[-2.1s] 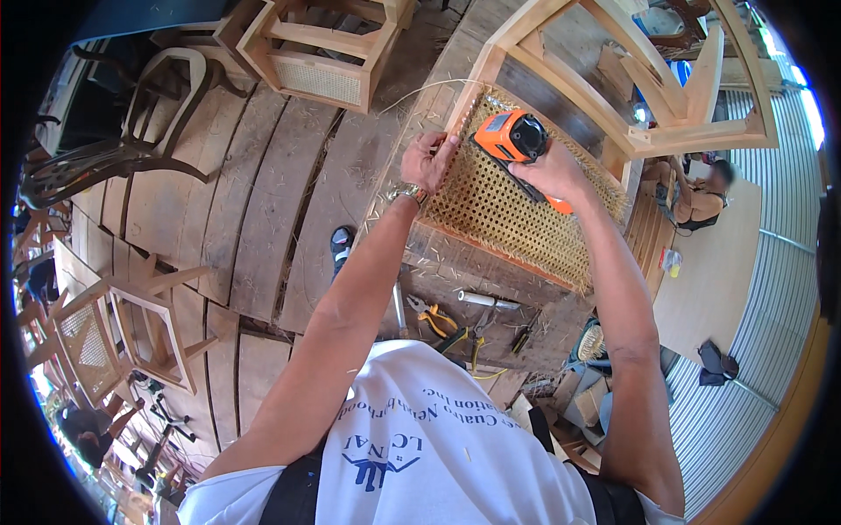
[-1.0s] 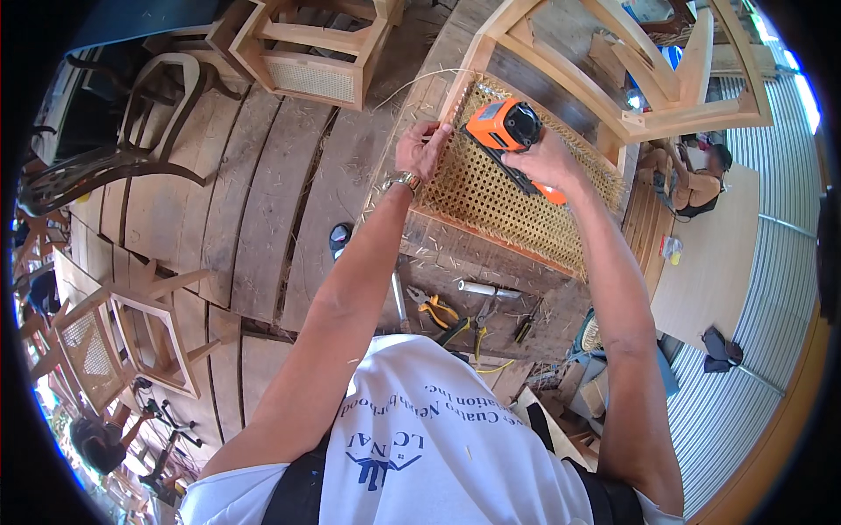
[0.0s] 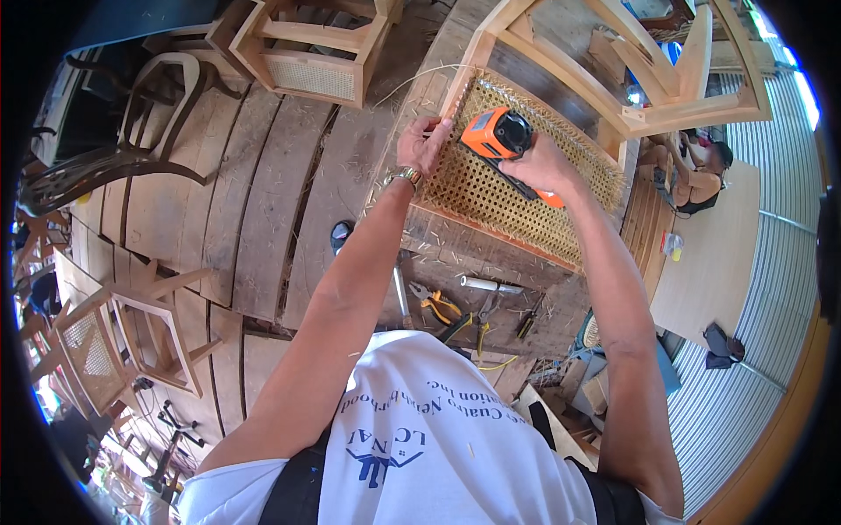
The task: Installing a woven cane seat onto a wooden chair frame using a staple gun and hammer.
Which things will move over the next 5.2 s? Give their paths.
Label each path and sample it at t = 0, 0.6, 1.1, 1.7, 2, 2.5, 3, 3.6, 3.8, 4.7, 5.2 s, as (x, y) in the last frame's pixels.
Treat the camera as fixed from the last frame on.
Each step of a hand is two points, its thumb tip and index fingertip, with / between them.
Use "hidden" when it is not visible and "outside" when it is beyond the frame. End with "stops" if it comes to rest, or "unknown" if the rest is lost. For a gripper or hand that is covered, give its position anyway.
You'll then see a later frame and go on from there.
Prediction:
orange and black staple gun: (502, 142) (495, 144) (503, 142) (484, 138) (496, 155) (499, 153) (490, 150) (489, 154) (488, 156) (487, 163) (475, 170)
left hand: (450, 123)/(438, 123) (451, 125)/(439, 125) (449, 124)/(438, 124) (448, 122)/(437, 121) (417, 130)/(415, 134) (439, 147)/(428, 143) stops
right hand: (506, 168)/(503, 148) (499, 170)/(499, 155) (505, 165)/(504, 153) (496, 160)/(495, 153) (503, 179)/(503, 168) (500, 179)/(502, 163) (495, 175)/(496, 161) (496, 178)/(498, 165) (493, 180)/(497, 167) (492, 188)/(494, 175) (484, 194)/(488, 183)

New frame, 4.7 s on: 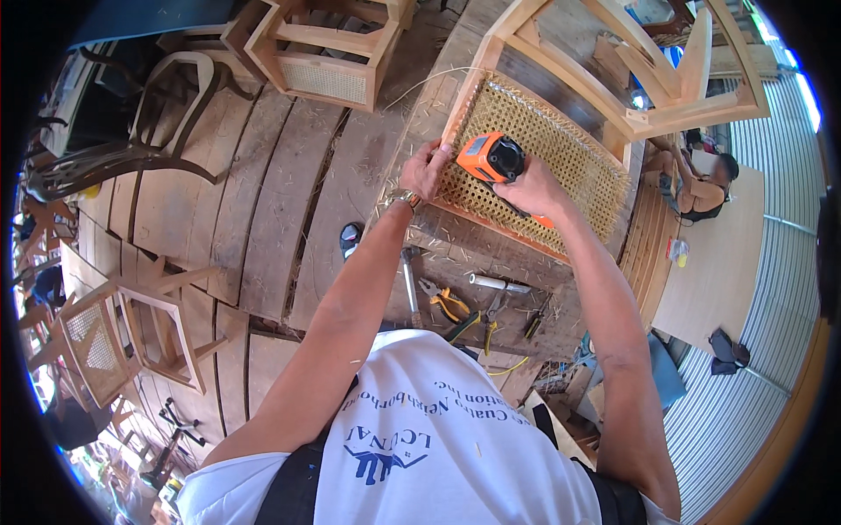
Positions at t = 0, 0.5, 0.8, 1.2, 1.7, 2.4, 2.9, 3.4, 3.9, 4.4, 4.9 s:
orange and black staple gun: (494, 161) (483, 168) (488, 166) (491, 160) (485, 161) (483, 180) (485, 183) (478, 192) (469, 201) (530, 343) (543, 353)
left hand: (448, 146)/(436, 141) (448, 147)/(436, 141) (447, 147)/(435, 141) (448, 147)/(435, 143) (445, 146)/(435, 142) (448, 147)/(435, 141) (449, 146)/(438, 141) (450, 146)/(438, 142) (446, 148)/(438, 144) (422, 151)/(423, 158) (414, 160)/(410, 162)
right hand: (499, 185)/(501, 173) (492, 191)/(496, 181) (497, 188)/(499, 180) (498, 183)/(501, 172) (494, 183)/(497, 175) (491, 205)/(496, 198) (496, 205)/(502, 196) (490, 217)/(496, 203) (484, 217)/(481, 202) (522, 360)/(529, 347) (526, 362)/(529, 355)

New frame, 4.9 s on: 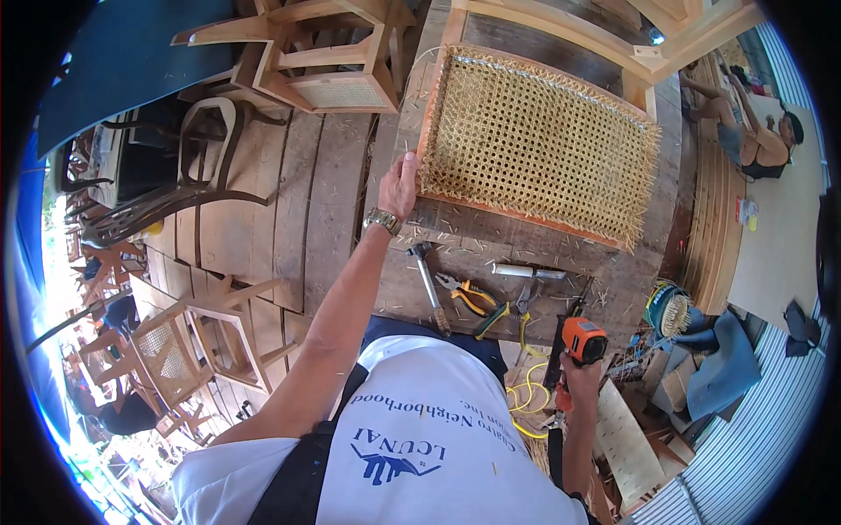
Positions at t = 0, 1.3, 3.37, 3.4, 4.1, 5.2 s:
orange and black staple gun: (578, 346) (475, 163) (599, 309) stops
metal-handled hammer: (428, 282) (428, 282) (428, 282) (428, 282) (444, 277) (469, 90)
left hand: (409, 155)/(414, 156) (441, 153)/(443, 156) (421, 138)/(411, 139) (421, 137)/(410, 136) (422, 132)/(426, 137) (433, 138)/(434, 143)
right hand: (562, 356)/(567, 348) (488, 190)/(497, 179) (549, 310)/(566, 297) (525, 317)/(537, 302) (448, 304)/(447, 313) (475, 127)/(481, 106)

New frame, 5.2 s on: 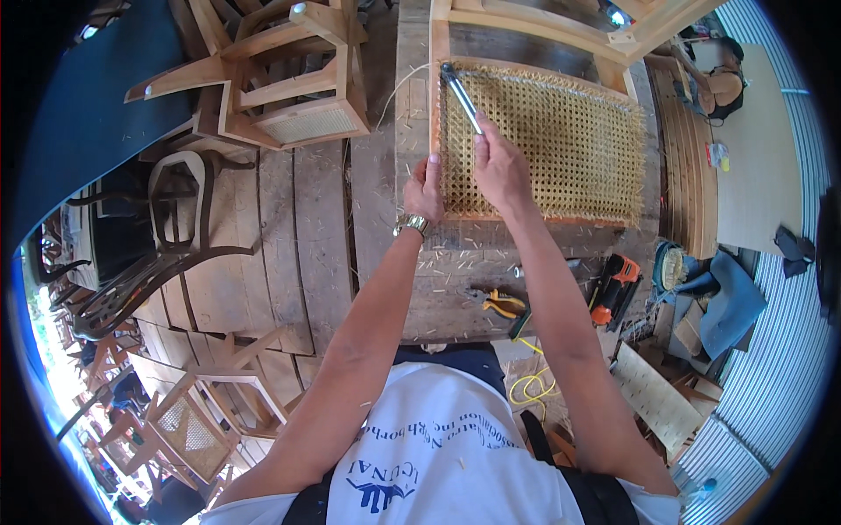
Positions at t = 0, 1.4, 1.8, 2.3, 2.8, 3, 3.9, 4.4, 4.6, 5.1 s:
metal-handled hammer: (464, 101) (486, 93) (472, 100) (467, 122) (467, 129) (472, 126) (466, 151) (467, 162) (473, 166) (473, 171)
right hand: (482, 139)/(483, 117) (505, 141)/(508, 110) (495, 144)/(494, 119) (491, 159)/(489, 132) (488, 168)/(487, 143) (492, 169)/(490, 143) (490, 189)/(489, 162) (492, 203)/(490, 178) (493, 205)/(492, 180) (494, 218)/(492, 193)

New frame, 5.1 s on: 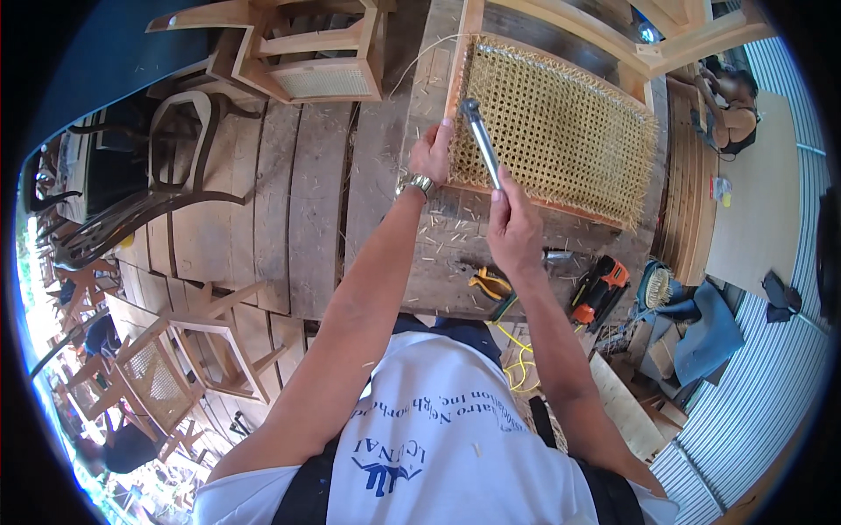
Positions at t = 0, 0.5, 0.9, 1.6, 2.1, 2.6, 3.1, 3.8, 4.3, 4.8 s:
metal-handled hammer: (482, 143) (480, 155) (477, 168) (484, 183) (473, 199) (482, 206) (424, 285) (432, 281) stops
left hand: (446, 119)/(444, 125) (447, 119)/(445, 128) (450, 121)/(443, 128) (447, 117)/(445, 127) (448, 119)/(443, 125) (447, 116)/(446, 125) (418, 154)/(411, 155) (442, 130)/(428, 128) (403, 188)/(377, 166) (313, 261)/(311, 264)
right hand: (496, 191)/(499, 167) (497, 201)/(502, 175) (493, 208)/(497, 182) (494, 233)/(503, 205) (488, 239)/(492, 215) (491, 250)/(492, 237) (444, 306)/(448, 293) (460, 301)/(469, 275) (504, 317)/(512, 302) (452, 406)/(456, 408)

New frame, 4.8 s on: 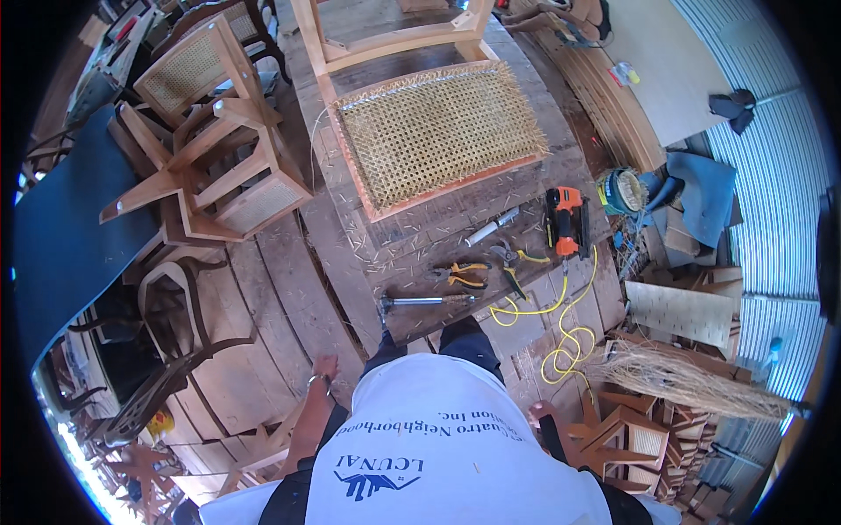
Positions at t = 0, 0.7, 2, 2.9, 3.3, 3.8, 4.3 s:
metal-handled hammer: (420, 301) (420, 301) (420, 301) (438, 358) (446, 326) (440, 320) (436, 326)
silver-handled chisel: (491, 227) (491, 227) (491, 227) (500, 222) (418, 232) (261, 387) hidden
left hand: (332, 358)/(332, 362) (334, 330)/(335, 332) (321, 336)/(318, 339) (479, 242)/(479, 237) (396, 233)/(395, 222) (249, 371)/(247, 372) (234, 279)/(229, 272)
right hand: (525, 408)/(531, 408) (524, 376)/(526, 377) (467, 359)/(480, 346) (432, 384)/(438, 394) (444, 352)/(450, 355) (441, 345)/(449, 344) (422, 348)/(429, 354)

